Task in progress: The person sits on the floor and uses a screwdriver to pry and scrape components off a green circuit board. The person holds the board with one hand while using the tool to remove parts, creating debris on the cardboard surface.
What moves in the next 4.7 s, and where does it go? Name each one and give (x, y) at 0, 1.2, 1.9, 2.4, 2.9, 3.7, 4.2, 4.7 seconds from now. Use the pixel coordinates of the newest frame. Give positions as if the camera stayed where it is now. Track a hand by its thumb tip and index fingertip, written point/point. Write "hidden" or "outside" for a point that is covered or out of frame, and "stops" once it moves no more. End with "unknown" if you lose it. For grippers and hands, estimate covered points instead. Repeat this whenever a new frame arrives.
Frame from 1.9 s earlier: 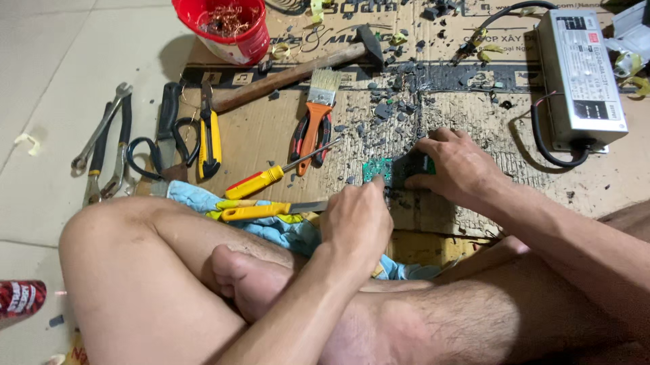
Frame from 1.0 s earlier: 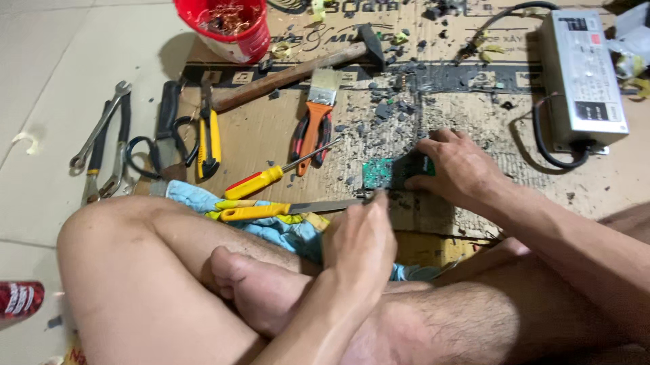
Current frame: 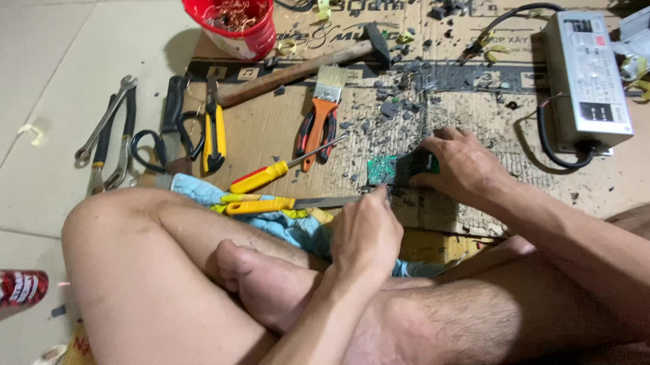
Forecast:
green circuit board: (408, 166) (408, 166) (406, 163) (411, 135) stops
left hand: (383, 204)/(386, 191) (367, 205)/(371, 179) (357, 207)/(372, 187) (361, 199)/(377, 175) (362, 193)/(383, 168) (360, 192)/(383, 166) (386, 191)/(390, 174) (384, 196)/(391, 186)
right hand: (414, 181)/(420, 152) (414, 179)/(421, 152) (421, 176)/(416, 147) (424, 132)/(436, 94) (411, 143)/(424, 100) (410, 152)/(420, 103) (410, 153)/(420, 103) (406, 152)/(426, 105)

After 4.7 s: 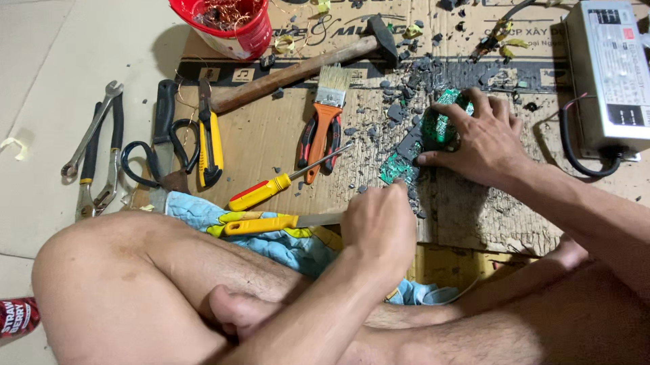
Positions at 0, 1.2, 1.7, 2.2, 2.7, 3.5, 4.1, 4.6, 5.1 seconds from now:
green circuit board: (421, 138) (423, 138) (422, 138) (423, 139) (422, 138) (415, 139) (443, 204) stops
yellow and red screwdriver: (284, 180) (284, 180) (284, 180) (284, 180) (284, 180) (284, 180) (308, 166) (358, 170) (373, 207)
left hand: (397, 213)/(403, 199) (386, 201)/(392, 178) (382, 201)/(394, 186) (388, 215)/(396, 184) (389, 219)/(403, 191) (380, 214)/(380, 197) (295, 180)/(294, 169) (351, 194)/(350, 169) (374, 219)/(380, 194)
right hand: (417, 159)/(438, 107) (415, 156)/(438, 105) (415, 157)/(437, 105) (415, 161)/(437, 109) (416, 159)/(437, 107) (425, 150)/(423, 133) (421, 173)/(417, 158) (415, 174)/(410, 165) (408, 169)/(410, 151)

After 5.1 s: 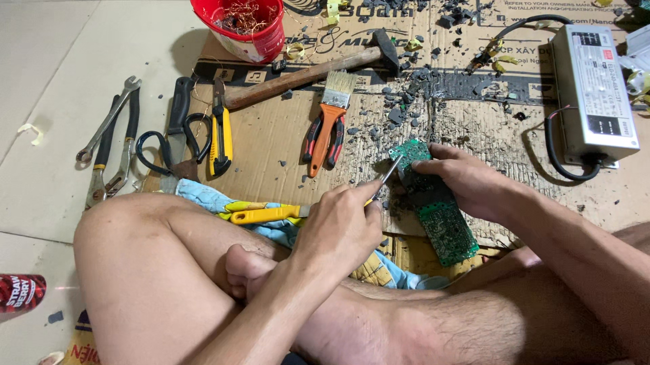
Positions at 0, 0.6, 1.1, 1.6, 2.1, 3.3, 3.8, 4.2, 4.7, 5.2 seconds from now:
green circuit board: (434, 203) (435, 205) (435, 203) (434, 202) (440, 208) (413, 178) stops
screwdriver with amber handle: (378, 189) (378, 189) (378, 189) (378, 189) (378, 189) (375, 194) (395, 187) (395, 185) hidden hidden
yellow and red screwdriver: (373, 197) (379, 197) (384, 196) (374, 184) (305, 170) stops
left hand: (374, 204)/(379, 185) (374, 213)/(383, 195) (375, 217)/(385, 200) (371, 213)/(377, 193) (355, 207)/(355, 202) (361, 212)/(365, 195) (379, 209)/(389, 188) (381, 216)/(392, 188) (399, 200)/(404, 190) (386, 196)/(395, 191)
right hand: (406, 166)/(408, 152) (412, 175)/(407, 166) (407, 169)/(419, 156) (410, 168)/(408, 160) (413, 171)/(429, 144) (415, 199)/(424, 167) stops

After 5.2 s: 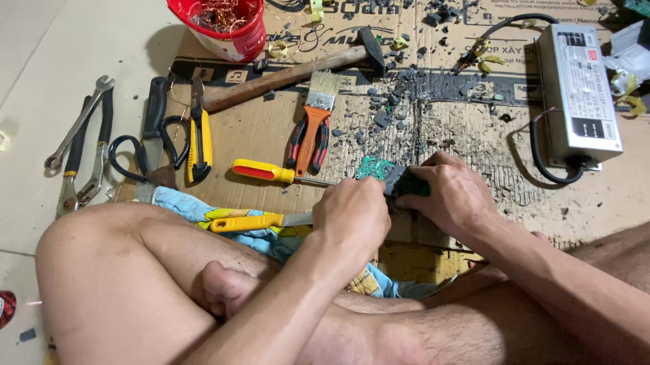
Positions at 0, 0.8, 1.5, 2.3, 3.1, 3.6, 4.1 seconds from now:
left hand: (372, 203)/(381, 197) (374, 214)/(384, 191) (366, 207)/(387, 189) (378, 180)/(385, 174) (357, 214)/(367, 197) (359, 212)/(368, 194) (364, 212)/(376, 192)
right hand: (401, 203)/(414, 172) (404, 204)/(412, 175) (402, 202)/(413, 173) (400, 205)/(415, 173) (388, 180)/(397, 166) (397, 181)/(397, 172) (418, 186)/(430, 168)

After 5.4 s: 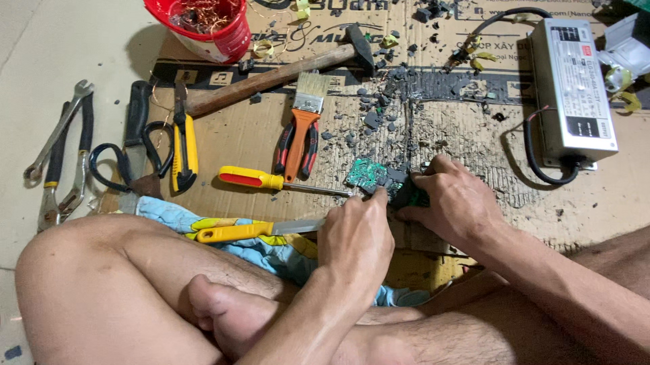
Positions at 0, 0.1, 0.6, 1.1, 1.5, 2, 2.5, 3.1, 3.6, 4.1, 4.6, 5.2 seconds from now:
green circuit board: (394, 185) (394, 184) (395, 184) (394, 185) (393, 184) (410, 186) (398, 185) (399, 184) (395, 183) (393, 184) (395, 181) (386, 179)
left hand: (372, 219)/(380, 193) (371, 221)/(380, 195) (370, 218)/(376, 186) (366, 221)/(375, 191) (369, 215)/(375, 191) (388, 201)/(390, 202) (364, 216)/(372, 216) (374, 209)/(385, 207) (369, 210)/(378, 191) (374, 220)/(384, 198) (377, 217)/(373, 190) (384, 207)/(382, 186)
right hand: (403, 219)/(414, 184) (404, 215)/(415, 184) (407, 214)/(418, 184) (403, 212)/(415, 184) (403, 213)/(417, 182) (409, 217)/(415, 193) (402, 221)/(415, 184) (401, 217)/(414, 183) (400, 215)/(415, 184) (403, 221)/(415, 188) (396, 205)/(415, 184) (389, 201)/(403, 177)

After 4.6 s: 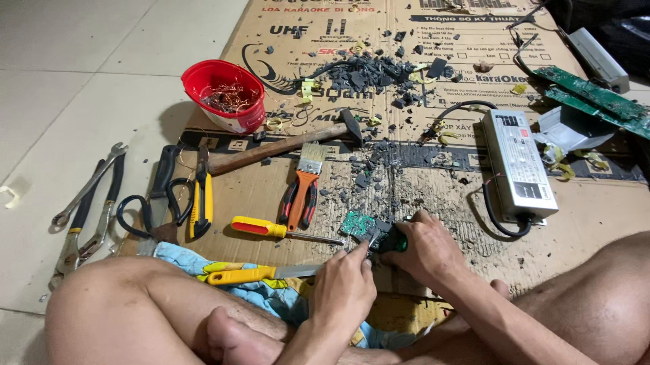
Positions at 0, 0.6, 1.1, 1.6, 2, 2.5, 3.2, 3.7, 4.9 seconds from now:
green circuit board: (382, 234) (374, 232) stops
left hand: (366, 263)/(363, 240) (372, 254)/(370, 237) (358, 265)/(359, 242) (356, 267)/(359, 244) (353, 268)/(353, 238) (362, 268)/(362, 243) (341, 245)/(347, 247) (345, 258)/(348, 233) (340, 271)/(345, 243)
right hand: (384, 255)/(400, 237) (377, 251)/(389, 231) (366, 254)/(378, 223) (373, 253)/(378, 221) (374, 252)/(381, 224) (376, 251)/(379, 218) (371, 252)/(381, 223) (372, 251)/(380, 221) (373, 253)/(384, 228)

